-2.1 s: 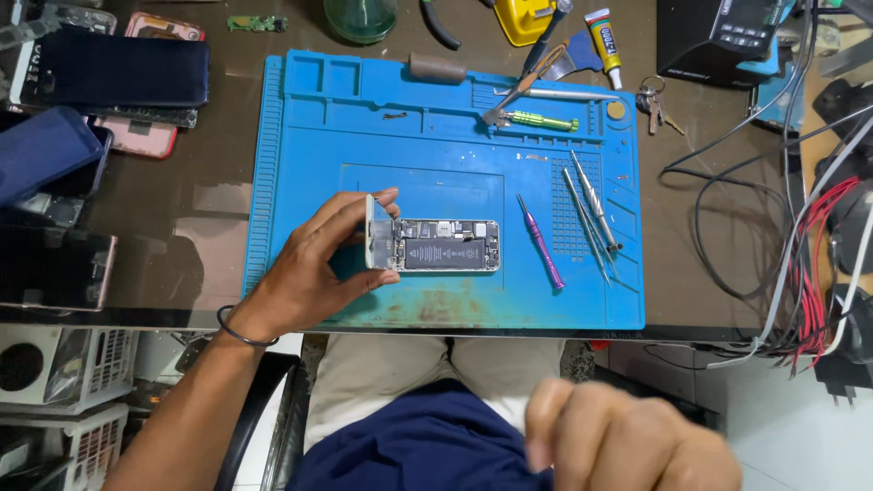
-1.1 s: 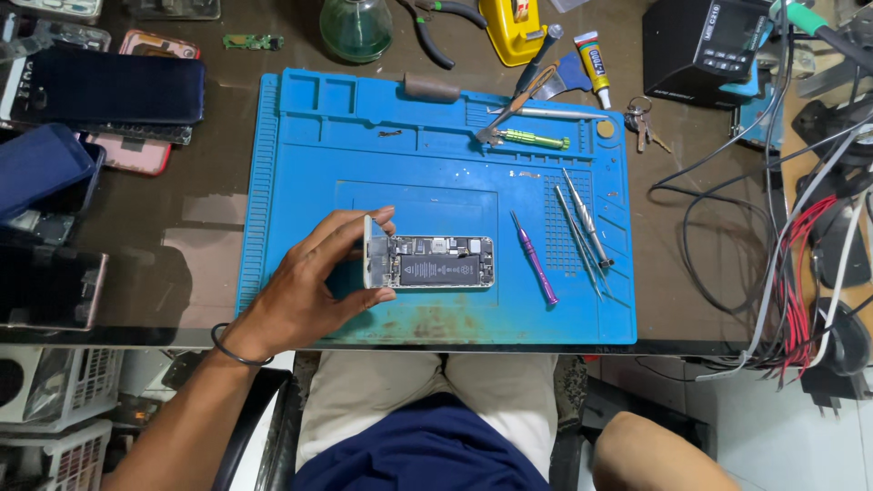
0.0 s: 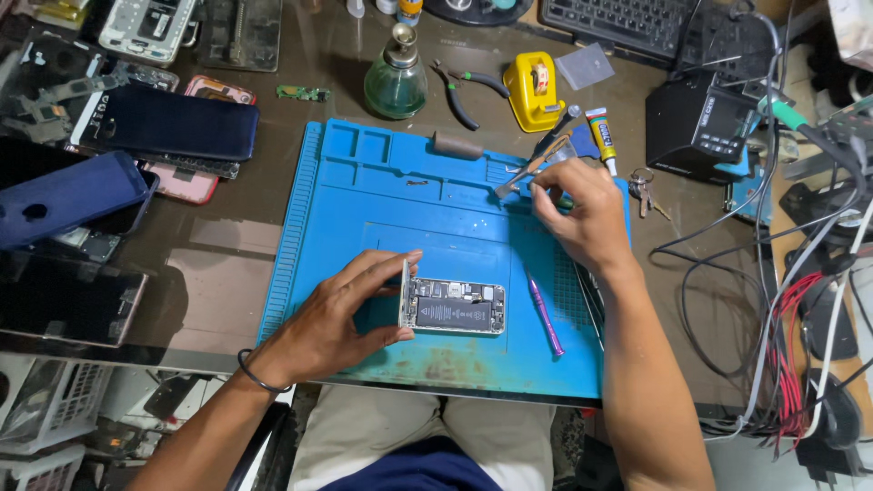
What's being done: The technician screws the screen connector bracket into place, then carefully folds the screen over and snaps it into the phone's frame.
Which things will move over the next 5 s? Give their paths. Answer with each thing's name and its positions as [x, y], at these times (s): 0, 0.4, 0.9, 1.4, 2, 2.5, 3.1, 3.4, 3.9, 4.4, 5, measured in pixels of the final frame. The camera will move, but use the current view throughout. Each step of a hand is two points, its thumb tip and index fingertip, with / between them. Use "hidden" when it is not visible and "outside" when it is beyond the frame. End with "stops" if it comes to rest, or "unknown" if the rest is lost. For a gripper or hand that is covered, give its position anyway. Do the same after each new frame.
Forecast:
small metal connector bracket: [536, 187] [537, 199] [532, 209] [547, 209] [532, 230] [501, 211] [506, 214] [502, 206] [494, 204] [489, 200] [486, 198]
metal tweezers: [587, 297] [587, 297] [587, 297] [587, 297] [587, 297] [587, 297] [575, 254] [627, 237] [631, 244] [554, 263] [545, 256]
left hand: [410, 339]/[420, 264] [409, 341]/[420, 263] [413, 338]/[425, 260] [433, 341]/[458, 276] [526, 238]/[538, 223] [498, 212]/[504, 213] [504, 219]/[508, 203] [499, 209]/[500, 206] [492, 211]/[488, 214] [488, 210]/[488, 192] [487, 208]/[489, 199]
right hand: [531, 194]/[535, 196] [553, 199]/[549, 200] [547, 207]/[544, 210] [560, 209]/[559, 211] [544, 227]/[538, 227] [546, 319]/[559, 316] [577, 276]/[588, 282] [637, 224]/[628, 218] [671, 226]/[582, 238] [518, 252]/[512, 228] [520, 250]/[509, 226]

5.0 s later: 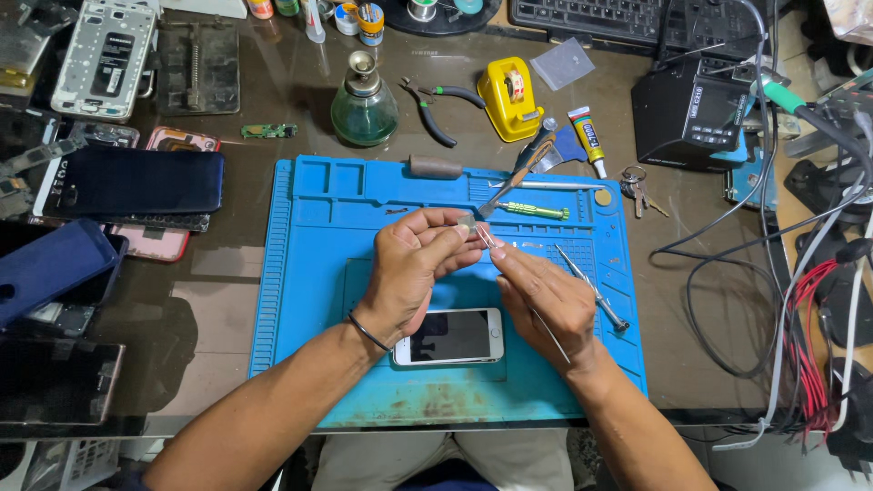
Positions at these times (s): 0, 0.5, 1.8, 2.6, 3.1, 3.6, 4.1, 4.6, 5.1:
metal tweezers: [527, 300] [526, 303] [531, 302] [540, 294] [562, 281] stops
right hand: [504, 284]/[489, 262] [499, 284]/[484, 261] [506, 281]/[489, 258] [511, 282]/[503, 255] [517, 273]/[509, 256] [512, 276]/[500, 263] stops

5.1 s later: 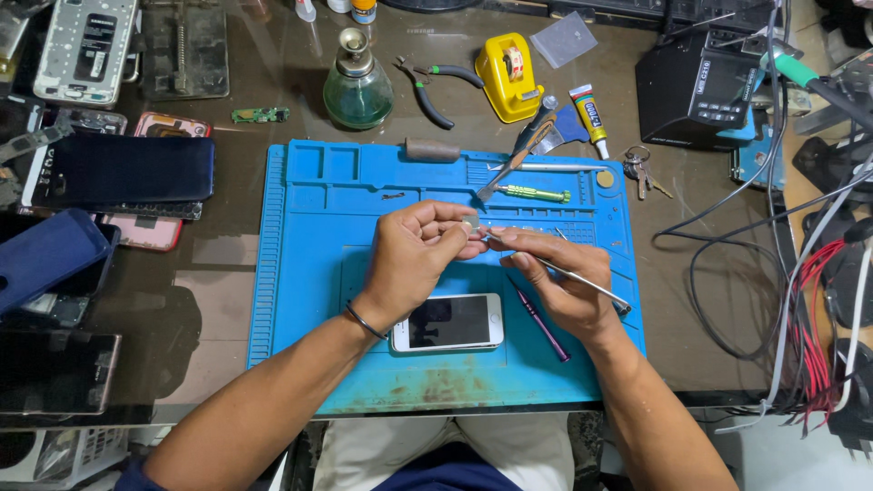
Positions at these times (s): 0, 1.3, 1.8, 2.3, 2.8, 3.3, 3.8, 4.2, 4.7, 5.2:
metal tweezers: [558, 270] [552, 274] [545, 280] [554, 272] [561, 267] [568, 269] [572, 272] [581, 273] [574, 272] [653, 271]
right hand: [512, 260]/[501, 246] [513, 264]/[502, 250] [504, 265]/[494, 254] [513, 262]/[502, 249] [519, 256]/[508, 249] [524, 259]/[514, 251] [525, 261]/[515, 254] [531, 260]/[520, 255] [529, 261]/[517, 255] [657, 249]/[600, 253]

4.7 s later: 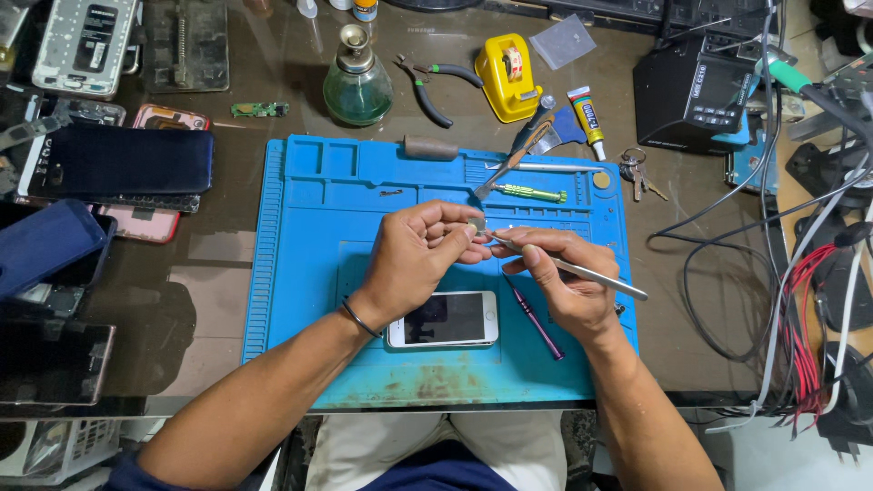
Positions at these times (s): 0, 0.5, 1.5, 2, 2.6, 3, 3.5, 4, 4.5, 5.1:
small metal connector bracket: [476, 225] [468, 224] [464, 206] [463, 209] [468, 220] [469, 223] [470, 230] [472, 231] [471, 230] [476, 225]
metal tweezers: [570, 267] [647, 266] [589, 334] stops
brown-handled cleaning brush: [514, 158] [514, 158] [523, 154] [523, 210] [520, 228] [526, 232] [512, 238] [511, 236] [510, 234] [553, 184]
left hand: [471, 239]/[483, 220] [467, 235]/[481, 214] [452, 215]/[462, 199] [459, 224]/[471, 206] [460, 234]/[473, 212] [462, 236]/[477, 212] [465, 239]/[480, 216] [468, 241]/[482, 217] [468, 241]/[482, 217] [473, 230]/[476, 223]
right hand: [526, 257]/[515, 252] [653, 247]/[596, 251] [528, 184]/[513, 179] [532, 223]/[529, 213] [540, 238]/[528, 236] [542, 242]/[528, 241] [532, 245]/[520, 246] [535, 237]/[524, 240] [535, 236]/[523, 238] [515, 216]/[508, 206]

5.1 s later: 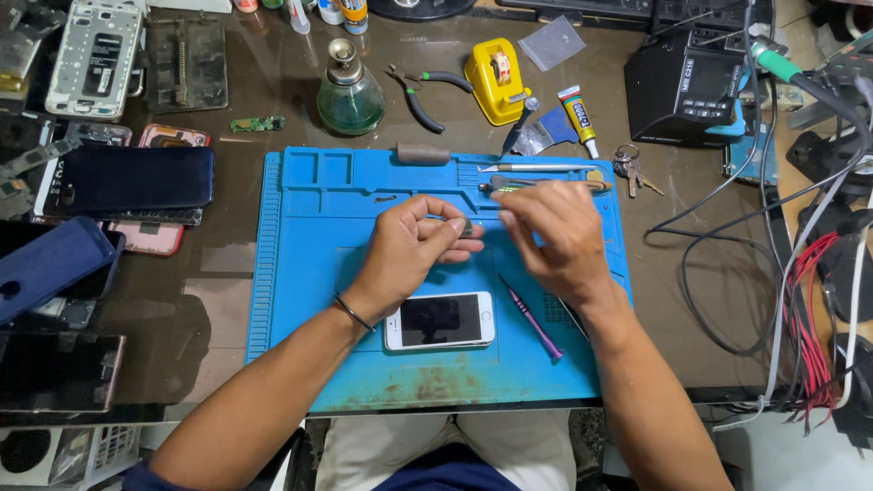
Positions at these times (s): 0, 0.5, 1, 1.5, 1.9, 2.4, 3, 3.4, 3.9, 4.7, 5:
white iPhone with hinged screen: [439, 321] [439, 321] [439, 321] [460, 319] [456, 316] [442, 318] [443, 321] [440, 321] [436, 322] [427, 318] [428, 318]
small metal connector bracket: [467, 228] [482, 230] hidden hidden hidden hidden hidden hidden [469, 271] [452, 308] [448, 311]
left hand: [463, 232]/[467, 225] [474, 240]/[477, 225] outside [467, 367]/[467, 313] [475, 358]/[491, 298] [462, 363]/[488, 315] [415, 358]/[429, 301] [405, 367]/[397, 285] [394, 367]/[389, 297] [391, 364]/[383, 292] [389, 364]/[382, 292]
right hand: [503, 216]/[496, 207] [493, 238]/[485, 231] [533, 229]/[530, 225] [580, 218]/[559, 210] [580, 215]/[555, 213] [570, 220]/[542, 220] [521, 242]/[504, 234] [496, 263]/[484, 264] [472, 292]/[468, 283] [458, 321]/[454, 311] [460, 326]/[453, 313]

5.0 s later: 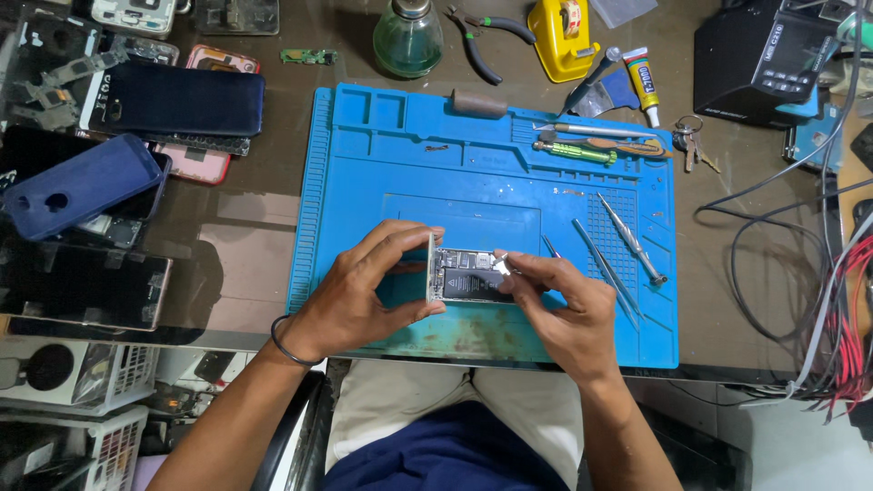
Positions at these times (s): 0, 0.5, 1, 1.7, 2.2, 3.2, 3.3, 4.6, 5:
white iPhone with hinged screen: [472, 274] [464, 276] [466, 276] [461, 279] [459, 283] stops
small metal connector bracket: [501, 266] [483, 263] [471, 258] [464, 261] [463, 264] [452, 261] stops
right hand: [511, 283]/[508, 268] [492, 275]/[480, 271] [487, 267]/[470, 250] [473, 266]/[470, 256] [479, 270]/[471, 257] [466, 267]/[466, 263] [465, 268]/[466, 262] [463, 270]/[458, 256] [467, 261]/[456, 257]

